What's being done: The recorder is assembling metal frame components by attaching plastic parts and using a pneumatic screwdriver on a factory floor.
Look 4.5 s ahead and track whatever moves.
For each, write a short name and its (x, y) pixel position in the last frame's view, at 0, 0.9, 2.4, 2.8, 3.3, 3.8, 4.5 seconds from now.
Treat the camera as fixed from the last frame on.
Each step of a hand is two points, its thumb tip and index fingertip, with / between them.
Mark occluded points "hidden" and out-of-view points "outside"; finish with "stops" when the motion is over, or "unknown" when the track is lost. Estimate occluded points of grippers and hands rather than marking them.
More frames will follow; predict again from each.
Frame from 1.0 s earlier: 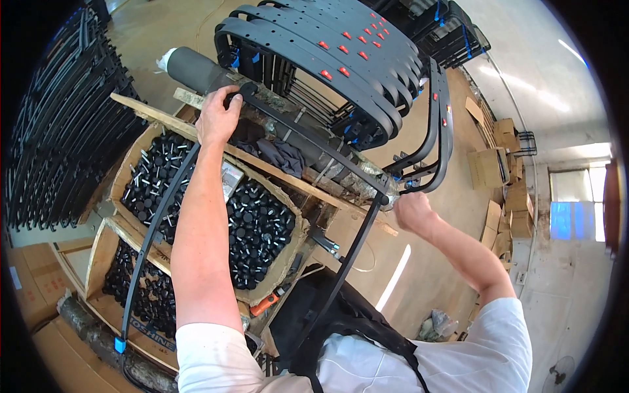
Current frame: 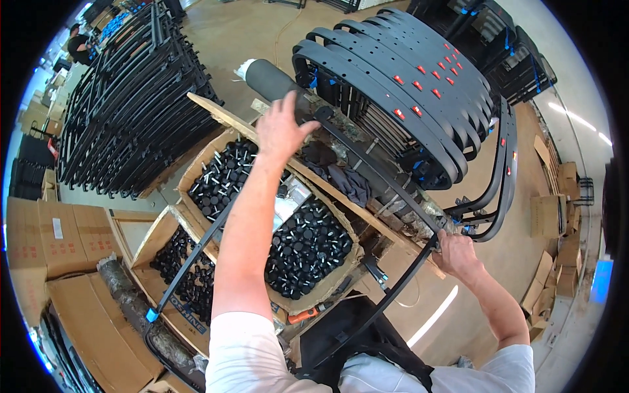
black knob with threaded bolt: hidden hidden (212, 244) (217, 292) (253, 329) (268, 353) hidden
black knob with threaded bolt: hidden hidden (218, 247) (222, 238) (205, 232) hidden hidden
left hand: (313, 123)/(288, 95) (324, 113)/(320, 100) (213, 243)/(205, 242) (208, 295)/(211, 285) (254, 333)/(251, 321) (272, 356)/(266, 346) (337, 362)/(330, 353)
right hand: (437, 255)/(445, 240) (441, 241)/(452, 239) (237, 269)/(225, 244) (225, 251)/(217, 235) (210, 233)/(201, 227) (189, 236)/(196, 218) (183, 235)/(177, 228)

